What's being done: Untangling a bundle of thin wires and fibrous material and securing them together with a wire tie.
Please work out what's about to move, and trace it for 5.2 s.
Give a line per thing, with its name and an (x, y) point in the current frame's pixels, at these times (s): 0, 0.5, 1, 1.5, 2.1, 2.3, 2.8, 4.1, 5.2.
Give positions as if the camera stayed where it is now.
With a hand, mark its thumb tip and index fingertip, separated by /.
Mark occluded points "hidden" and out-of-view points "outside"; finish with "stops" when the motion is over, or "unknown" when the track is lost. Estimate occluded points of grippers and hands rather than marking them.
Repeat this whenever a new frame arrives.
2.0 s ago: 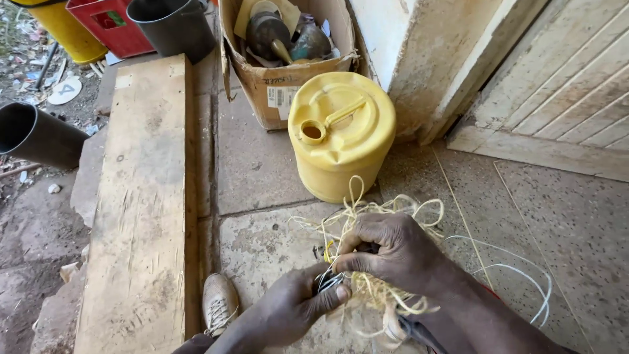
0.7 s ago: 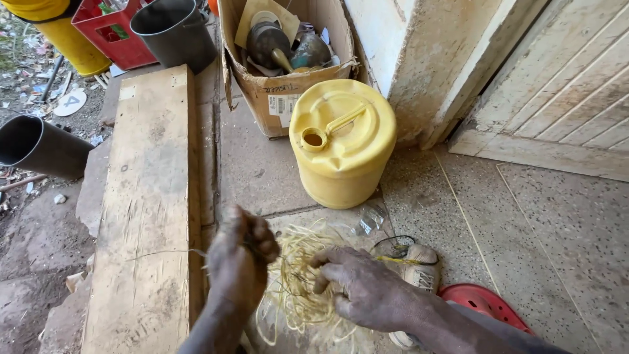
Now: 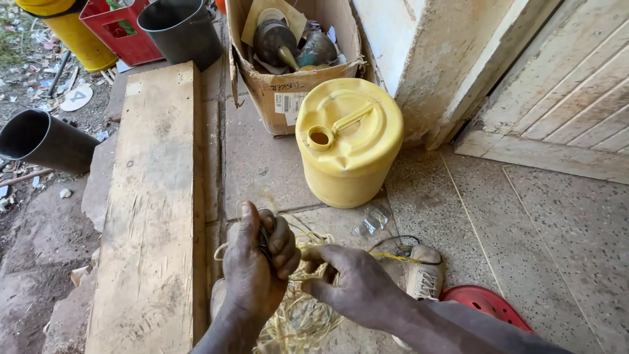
tangled bundle of pale yellow fibres and thin wires: (300, 310) (298, 326) (320, 294) (318, 302) (357, 244) (356, 222) (333, 215) (335, 264) (303, 265)
left hand: (240, 206)/(266, 229) (286, 220)/(303, 231) (254, 218)/(282, 255) (288, 227)/(325, 196) (300, 260)/(306, 268) (289, 258)/(306, 243) (335, 248)/(311, 228) (352, 305)/(360, 284) (235, 227)/(235, 226)
right hand: (307, 289)/(302, 260) (299, 280)/(308, 295) (305, 330)/(309, 305) (320, 268)/(315, 272) (448, 181)/(421, 174) (471, 173)/(450, 162) (392, 215)/(378, 215) (348, 237)/(351, 229) (372, 289)/(358, 290)

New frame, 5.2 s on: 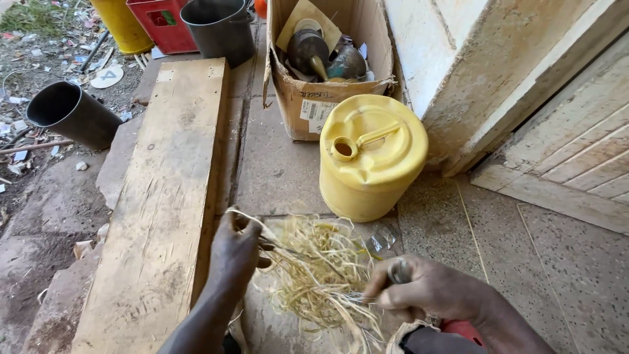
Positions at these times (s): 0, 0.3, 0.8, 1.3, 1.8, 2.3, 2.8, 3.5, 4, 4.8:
tangled bundle of pale yellow fibres and thin wires: (319, 270) (342, 256) (345, 295) (356, 295) (346, 278) (353, 289) (351, 262) (377, 259) (348, 251) (342, 314)
left hand: (257, 222)/(257, 221) (274, 235)/(266, 250) (307, 257)/(315, 254) (292, 242)/(291, 243) (262, 231)/(267, 200) (268, 216)/(282, 217) (269, 238)/(249, 200) (326, 261)/(322, 266) (280, 244)/(275, 249) (343, 281)/(346, 287)
right hand: (388, 306)/(373, 305) (429, 228)/(416, 224) (401, 270)/(389, 268) (394, 272)/(386, 273) (422, 251)/(408, 252) (401, 272)/(394, 275) (422, 228)/(410, 220) (484, 198)/(480, 196) (467, 204)/(455, 202) (424, 231)/(413, 215)

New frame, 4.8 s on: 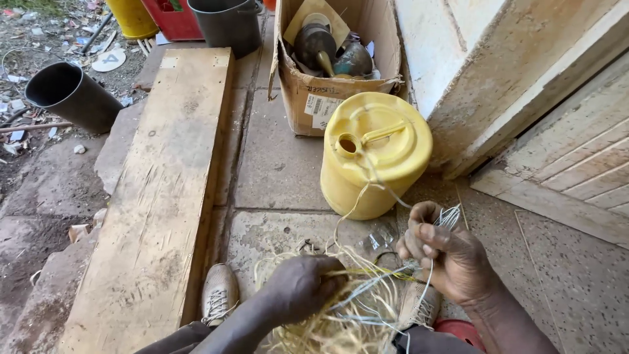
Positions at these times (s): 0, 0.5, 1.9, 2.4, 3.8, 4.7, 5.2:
tangled bundle of pale yellow fibres and thin wires: (339, 310) (290, 246) (342, 250) (350, 256) (368, 284) (366, 247) (360, 263)
left hand: (341, 277)/(343, 284) (285, 218)/(291, 222) (335, 257)/(331, 233) (238, 200)/(249, 196) (355, 273)/(352, 250) (281, 238)/(287, 246) (293, 241)/(315, 210)
right hand: (426, 231)/(414, 214) (422, 219)/(422, 212) (427, 212)/(419, 197) (497, 202)/(494, 196) (388, 235)/(377, 213) (451, 209)/(450, 199) (419, 223)/(419, 215)

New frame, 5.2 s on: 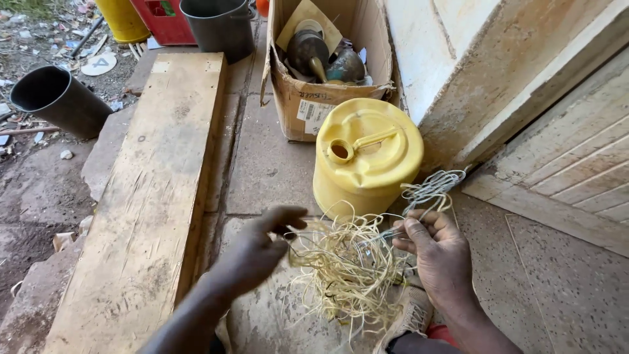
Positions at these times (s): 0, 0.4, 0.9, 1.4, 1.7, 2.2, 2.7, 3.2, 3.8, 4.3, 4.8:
tangled bundle of pale yellow fibres and thin wires: (352, 265) (358, 290) (340, 226) (344, 274) (351, 332) (359, 323) (337, 311) (359, 299) (336, 303) (344, 280) (340, 269)
left hand: (284, 243)/(307, 212) (353, 255)/(365, 244) (205, 176)/(213, 187) (247, 197)/(263, 191) (208, 178)/(224, 175) (240, 189)/(238, 218) (319, 250)/(320, 243) (334, 283)/(334, 279) (341, 270)/(325, 275) (306, 246)/(305, 251) (288, 240)/(289, 231)
right hand: (411, 224)/(410, 216) (384, 237)/(377, 235) (436, 218)/(439, 208) (385, 263)/(374, 235) (361, 316)/(346, 316) (368, 301)/(348, 285) (349, 263)/(343, 256) (402, 241)/(392, 221) (373, 252)/(365, 238) (396, 230)/(385, 222) (445, 206)/(423, 204)

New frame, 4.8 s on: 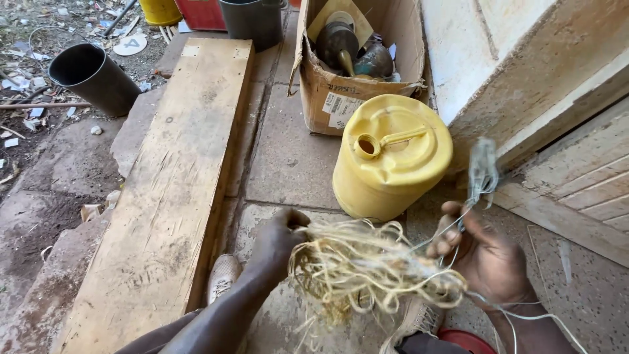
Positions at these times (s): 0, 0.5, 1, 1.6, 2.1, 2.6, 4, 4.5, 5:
tangled bundle of pale yellow fibres and thin wires: (359, 267) (390, 273) (384, 282) (377, 265) (373, 286) (360, 302) (363, 308) (360, 293) (362, 279)
left hand: (308, 235)/(308, 226) (318, 228)/(329, 209) (371, 277)/(364, 290) (342, 237)/(358, 278) (368, 254)/(372, 257) (345, 236)/(338, 246) (354, 249)/(364, 227) (313, 210)/(329, 213) (328, 229)/(318, 225)
right hand: (471, 212)/(448, 209) (497, 223)/(484, 218) (492, 221)/(491, 216) (450, 217)/(438, 214) (413, 224)/(400, 217) (375, 263)/(366, 247) (399, 240)/(395, 265) (415, 231)/(408, 234) (385, 253)/(388, 248)

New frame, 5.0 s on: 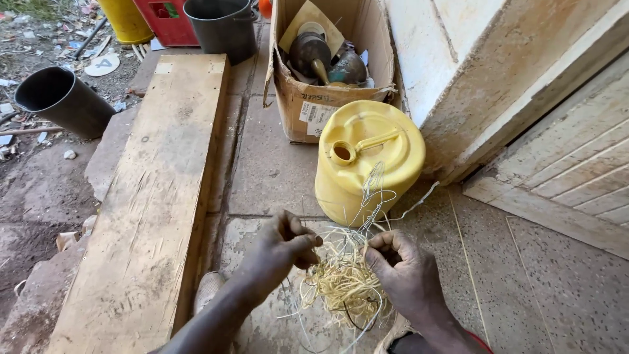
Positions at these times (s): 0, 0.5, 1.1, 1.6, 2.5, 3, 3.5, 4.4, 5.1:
tangled bundle of pale yellow fibres and thin wires: (346, 285) (345, 294) (353, 304) (360, 287) (362, 294) (363, 300) (363, 295) (314, 306) (311, 302)
left hand: (310, 238)/(299, 234) (322, 239)/(325, 254) (333, 255)/(324, 237) (293, 226)/(307, 226) (326, 261)/(343, 250) (315, 254)/(337, 250) (317, 266)/(332, 269) (305, 256)/(315, 262) (306, 250)/(317, 253)
right hand: (369, 258)/(371, 252) (366, 261)/(365, 249) (359, 267)/(354, 257) (402, 234)/(395, 232) (397, 236)/(392, 230) (404, 237)/(393, 228) (409, 231)/(405, 231) (410, 233)/(400, 220) (359, 302)/(342, 273)

